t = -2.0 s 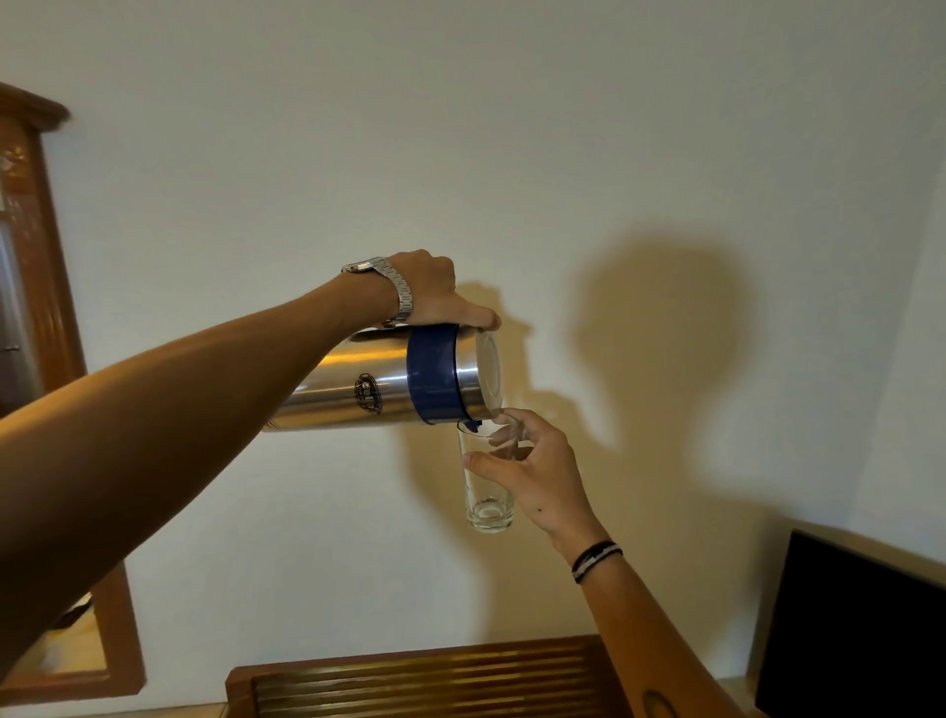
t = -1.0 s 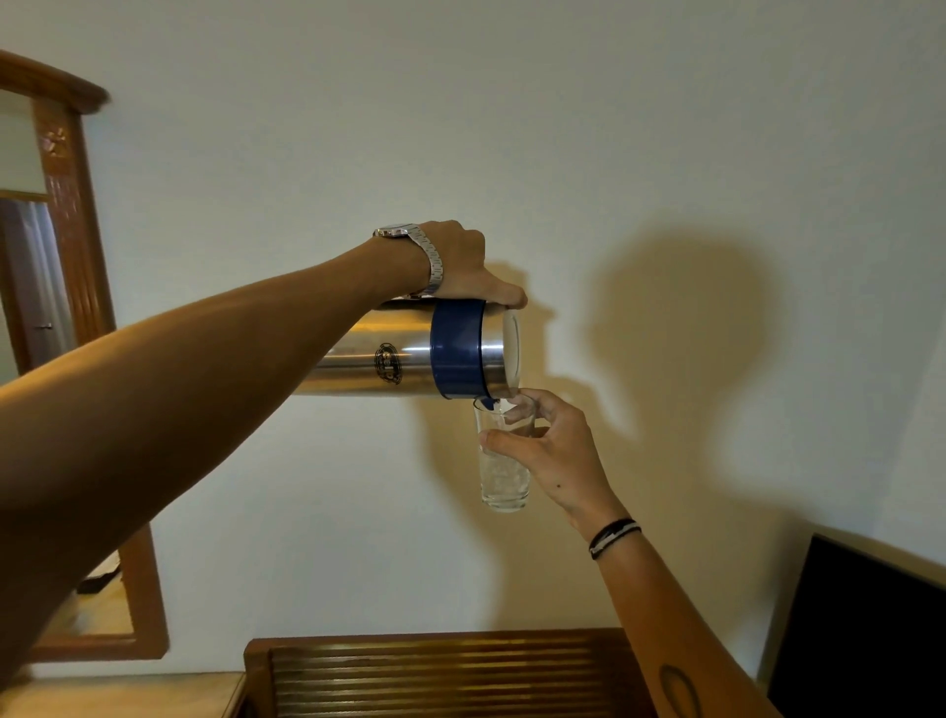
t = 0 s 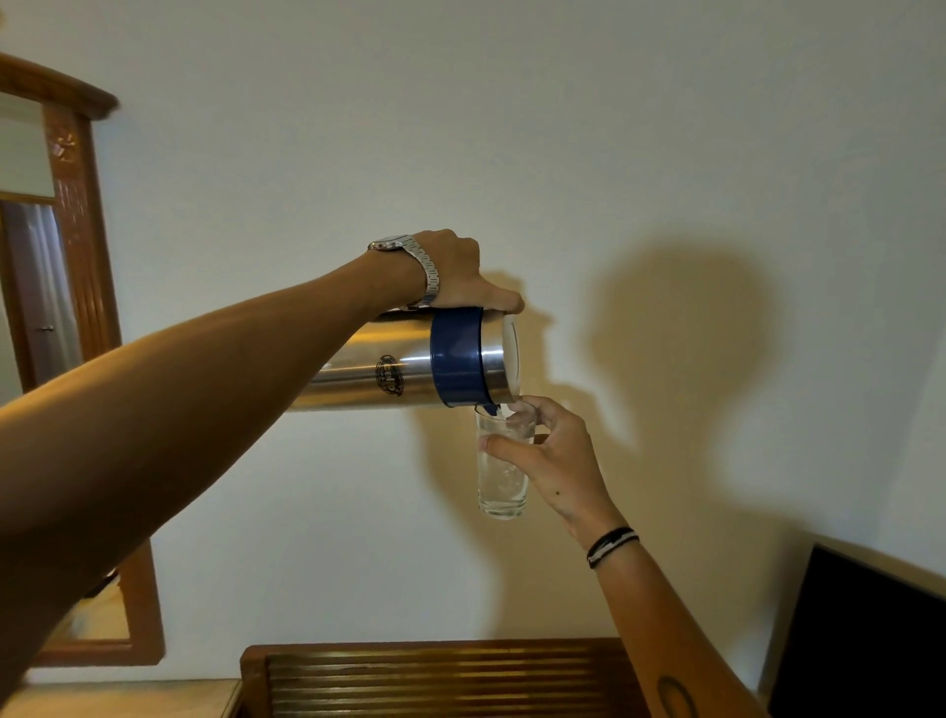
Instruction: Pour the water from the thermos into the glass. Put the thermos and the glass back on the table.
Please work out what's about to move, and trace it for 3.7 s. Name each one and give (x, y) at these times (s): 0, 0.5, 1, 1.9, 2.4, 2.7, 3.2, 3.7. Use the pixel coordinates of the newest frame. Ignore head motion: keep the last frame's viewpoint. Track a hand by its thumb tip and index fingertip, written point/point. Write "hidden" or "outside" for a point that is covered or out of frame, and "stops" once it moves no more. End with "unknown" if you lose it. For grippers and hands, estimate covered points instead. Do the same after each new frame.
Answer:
steel thermos with blue band: (399, 361) (409, 428) (401, 444) (393, 616) outside outside outside outside
clear drinking glass: (504, 462) (523, 434) (543, 419) (508, 595) outside outside outside outside
left hand: (522, 303)/(457, 297) (427, 290)/(401, 336) (365, 318)/(361, 371) (360, 553)/(347, 598) outside outside outside outside
right hand: (481, 442)/(501, 402) (501, 414)/(525, 383) (525, 401)/(548, 376) (496, 603)/(516, 563) outside outside outside outside

